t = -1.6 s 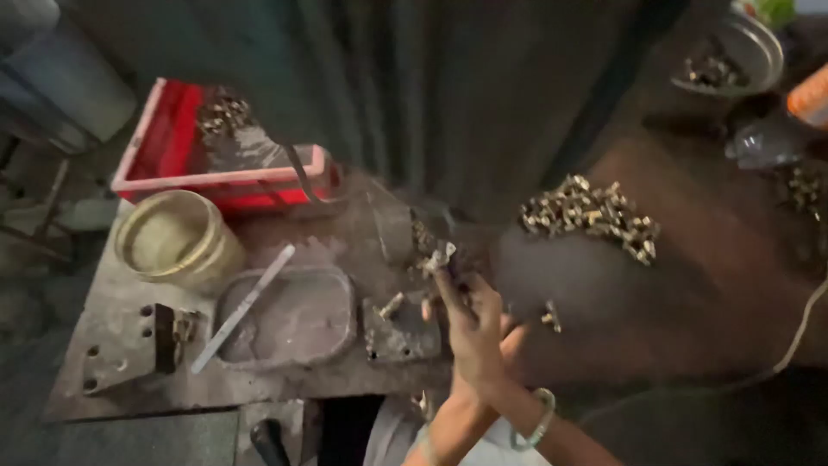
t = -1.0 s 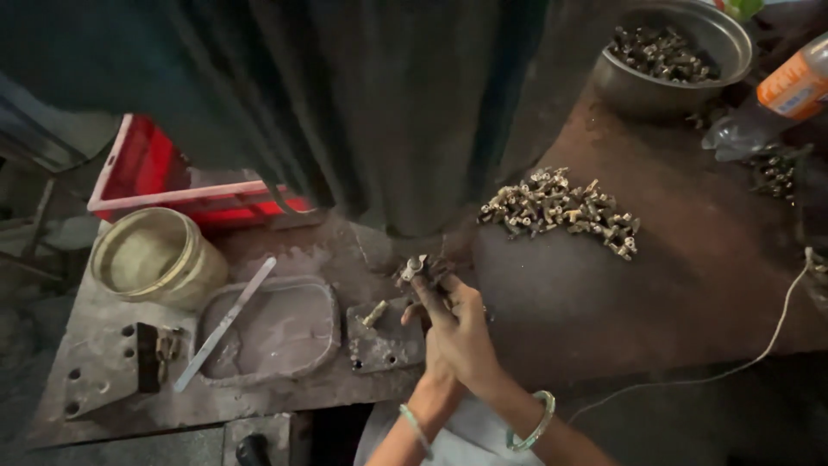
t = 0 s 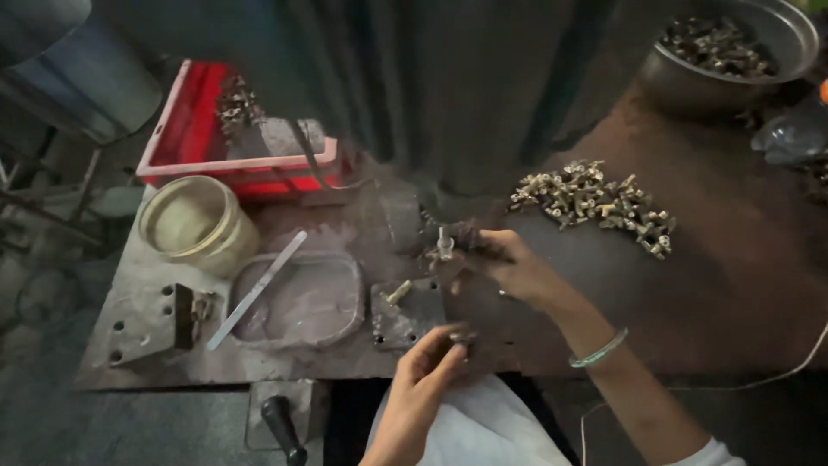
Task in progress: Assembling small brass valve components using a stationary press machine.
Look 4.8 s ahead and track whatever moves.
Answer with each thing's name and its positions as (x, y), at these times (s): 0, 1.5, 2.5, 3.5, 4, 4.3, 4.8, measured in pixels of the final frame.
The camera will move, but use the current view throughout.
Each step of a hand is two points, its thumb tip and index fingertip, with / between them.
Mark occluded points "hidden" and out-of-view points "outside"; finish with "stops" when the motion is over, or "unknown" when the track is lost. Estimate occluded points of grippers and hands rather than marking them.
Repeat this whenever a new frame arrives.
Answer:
dark valve holder tool: (474, 242) (478, 262) (477, 261) (482, 259) (479, 258) (482, 263) (480, 295)
brass valve body: (442, 246) (454, 249) (454, 259) (453, 253) (454, 257) (457, 261) (454, 292)
brass valve body: (399, 293) (399, 293) (399, 293) (404, 299) (403, 319) (402, 329) hidden
brass valve body: (461, 338) (429, 315) stops
left hand: (461, 350)/(470, 334) (494, 316)/(491, 322) (341, 315)/(341, 304) (397, 320)/(389, 304) (406, 332)/(398, 314) (410, 333)/(400, 311) (395, 344)/(409, 298)
right hand: (460, 260)/(444, 251) (456, 272)/(450, 259) (464, 268)/(452, 260) (464, 267)/(452, 257) (462, 265)/(447, 257) (466, 270)/(453, 264) (469, 325)/(463, 305)

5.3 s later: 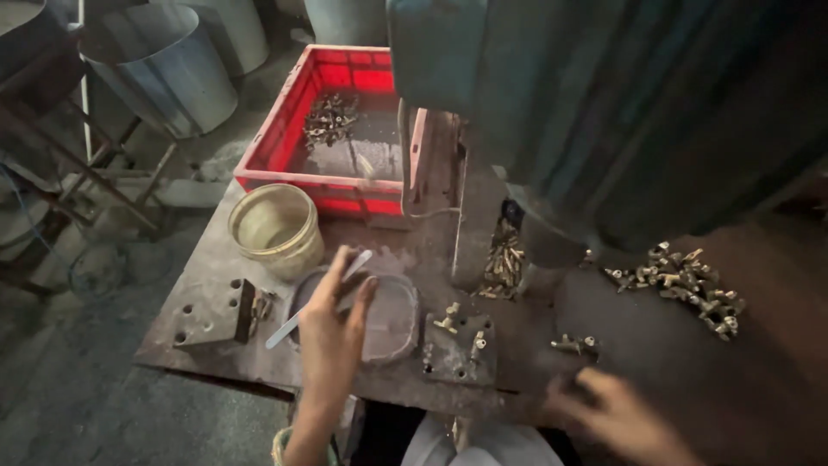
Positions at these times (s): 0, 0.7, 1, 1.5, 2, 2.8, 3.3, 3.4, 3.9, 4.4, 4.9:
dark valve holder tool: (577, 391) (685, 260) (656, 297) (664, 304) (476, 332) (536, 295) (531, 284) (530, 278) (531, 276) (536, 282) (546, 290)
brass valve body: (477, 344) (477, 344) (477, 344) (477, 344) (491, 325) (516, 287) (504, 287) (507, 282) (507, 282) (508, 283) (522, 282)
brass valve body: hidden hidden hidden hidden hidden hidden hidden (538, 337) (460, 361) stops
bunch of brass valve bodies: (705, 295) (659, 269) (633, 298) (603, 339) (590, 355) stops
left hand: (376, 286)/(348, 252) (521, 441)/(529, 408) (600, 377)/(568, 312) (613, 395)/(558, 315) (497, 414)/(478, 371) (483, 329)/(484, 307) (530, 342)/(535, 335) (528, 347)/(530, 330) (543, 337)/(542, 334) (536, 332)/(535, 336) (455, 366)/(466, 351)
right hand: (563, 390)/(568, 374) (660, 253)/(670, 259) (637, 289)/(642, 291) (648, 301)/(641, 294) (497, 355)/(472, 335) (518, 300)/(508, 294) (517, 303)/(505, 295) (519, 296)/(502, 288) (517, 296)/(505, 287) (518, 295)/(510, 291) (526, 300)/(518, 289)

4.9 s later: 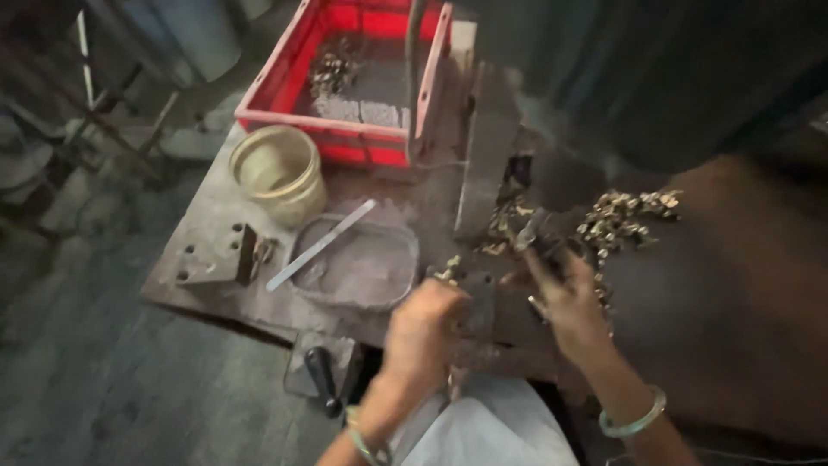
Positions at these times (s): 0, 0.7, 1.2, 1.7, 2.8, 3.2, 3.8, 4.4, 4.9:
dark valve holder tool: (549, 249) (538, 255) (534, 253) (537, 252) (544, 248) (542, 258) (508, 391) (537, 263) (539, 236)
brass valve body: (449, 271) (449, 271) (449, 271) (449, 271) (458, 311) (518, 241) hidden hidden hidden
brass valve body: (525, 237) (511, 246) (507, 240) (512, 243) (527, 237) (516, 227) (455, 277) stops
brass valve body: (458, 305) (458, 305) (458, 305) (458, 305) (458, 305) (458, 305) (458, 305) (521, 238) (514, 236)
small brass valve plug: hidden (412, 296) (430, 318) hidden hidden hidden hidden hidden hidden
left hand: (453, 318)/(465, 303) (397, 308)/(400, 299) (427, 340)/(421, 329) (453, 336)/(445, 325) (456, 319)/(446, 292) (494, 247)/(474, 215) (443, 378)/(455, 365) (518, 259)/(513, 231) (537, 267)/(530, 266)
right hand: (528, 257)/(521, 247) (522, 259)/(511, 253) (516, 256)/(507, 253) (522, 257)/(513, 247) (526, 255)/(515, 245) (519, 266)/(514, 250) (513, 417)/(502, 399) (517, 275)/(510, 258) (519, 254)/(508, 250)

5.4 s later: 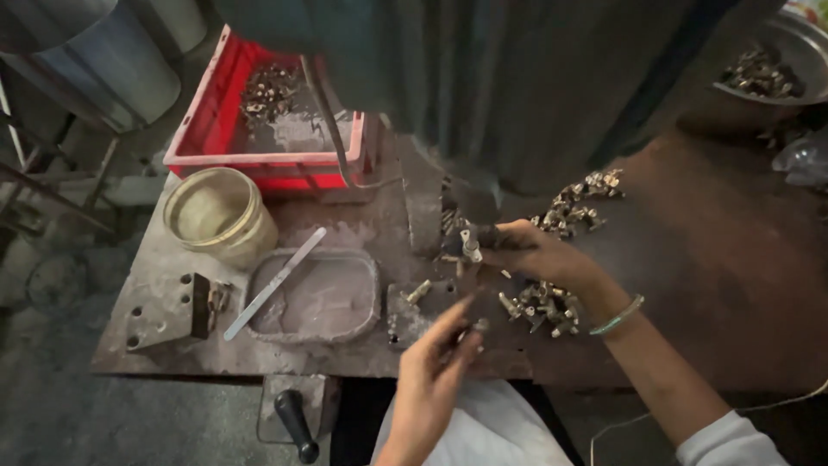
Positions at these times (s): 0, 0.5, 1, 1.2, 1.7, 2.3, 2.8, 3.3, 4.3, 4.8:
dark valve holder tool: (497, 239) (495, 243) (507, 249) (497, 263) (498, 264) (500, 264) (501, 260) (502, 258) (494, 279) (474, 364)
brass valve body: (470, 245) (473, 249) (485, 236) (477, 251) (478, 254) (477, 252) (478, 252) (478, 251) (470, 276) (410, 300)
brass valve body: (476, 326) (451, 322) (423, 317) stops
small brass valve plug: hidden hidden hidden hidden (373, 307) (435, 322) hidden hidden hidden hidden
left hand: (481, 341)/(476, 309) (427, 347)/(434, 306) (459, 356)/(473, 332) (350, 332)/(358, 305) (362, 315)/(363, 305) (438, 344)/(430, 336) (432, 314)/(430, 293) (418, 318)/(417, 282) (443, 313)/(452, 283) (400, 373)/(406, 346)
right hand: (482, 262)/(468, 259) (479, 264)/(466, 266) (478, 263)/(472, 259) (479, 265)/(469, 256) (479, 273)/(468, 266) (481, 267)/(471, 261) (482, 262)/(470, 257) (484, 265)/(473, 257) (487, 290)/(472, 279) (506, 409)/(494, 391)

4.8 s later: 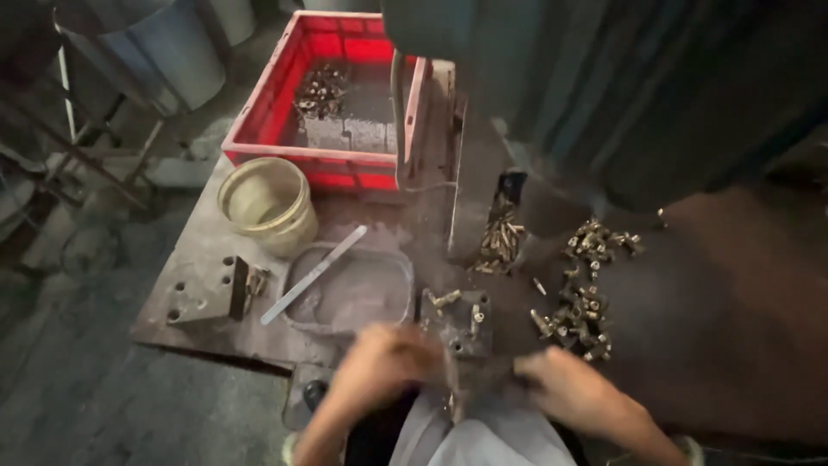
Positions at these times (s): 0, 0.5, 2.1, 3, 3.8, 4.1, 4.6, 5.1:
dark valve holder tool: (497, 373) (524, 295) (534, 277) (538, 277) (540, 272) (542, 280) (542, 271) (529, 292)
brass valve body: (444, 300) (444, 300) (444, 300) (444, 300) (444, 300) (450, 314) (462, 337) hidden
brass valve body: (476, 318) (510, 277) (519, 263) (515, 270) (517, 263) (520, 272) (523, 262) (511, 269)
small brass valve plug: hidden hidden hidden (420, 315) (464, 329) hidden hidden hidden
left hand: (432, 372)/(440, 346) (506, 305)/(501, 276) (537, 340)/(538, 333) (410, 327)/(410, 320) (459, 350)/(448, 337) (451, 323)/(455, 290) (460, 351)/(449, 329) (497, 305)/(511, 277)
right hand: (527, 421)/(515, 403) (507, 311)/(497, 292) (511, 287)/(503, 273) (520, 282)/(508, 274) (523, 277)/(511, 269) (522, 276)/(510, 270) (525, 280)/(512, 271) (523, 304)/(518, 282)

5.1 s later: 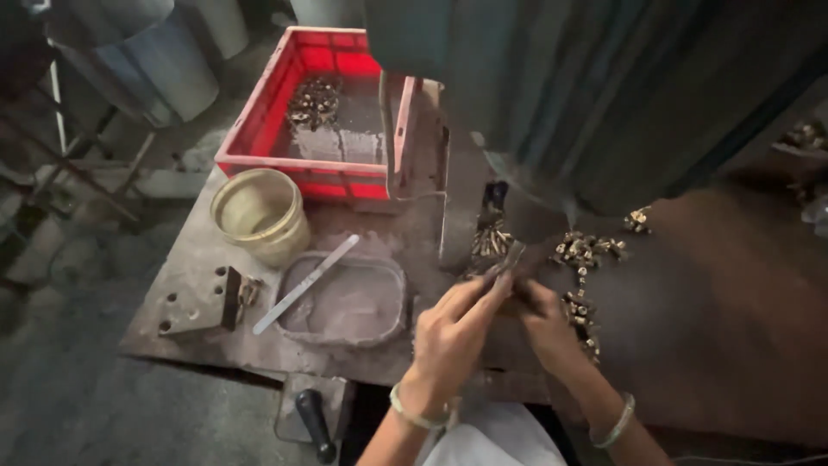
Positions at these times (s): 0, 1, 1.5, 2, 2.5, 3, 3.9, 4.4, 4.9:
dark valve holder tool: (521, 290) (499, 318) (513, 282) (524, 270) (523, 266) (480, 248) (483, 248) (505, 223) (500, 240)
brass valve body: (503, 268) (441, 294) stops
brass valve body: (465, 317) (468, 313) (509, 265) (507, 257) (523, 253) (519, 250) (518, 254) (521, 250) (513, 264)
brass valve body: hidden hidden hidden hidden hidden (506, 344) (469, 321) stops
left hand: (487, 300)/(500, 272) (470, 328)/(464, 304) (502, 281)/(505, 254) (479, 289)/(479, 280) (513, 319)/(513, 314) (498, 351)/(502, 335) (516, 338)/(520, 326) (393, 321)/(402, 305) (388, 314)/(390, 303)
right hand: (516, 302)/(511, 280) (491, 329)/(487, 303) (497, 291)/(492, 277) (504, 274)/(498, 263) (496, 271)/(500, 256) (475, 268)/(488, 271) (466, 264)/(479, 277) (498, 239)/(505, 254) (490, 252)/(502, 272)

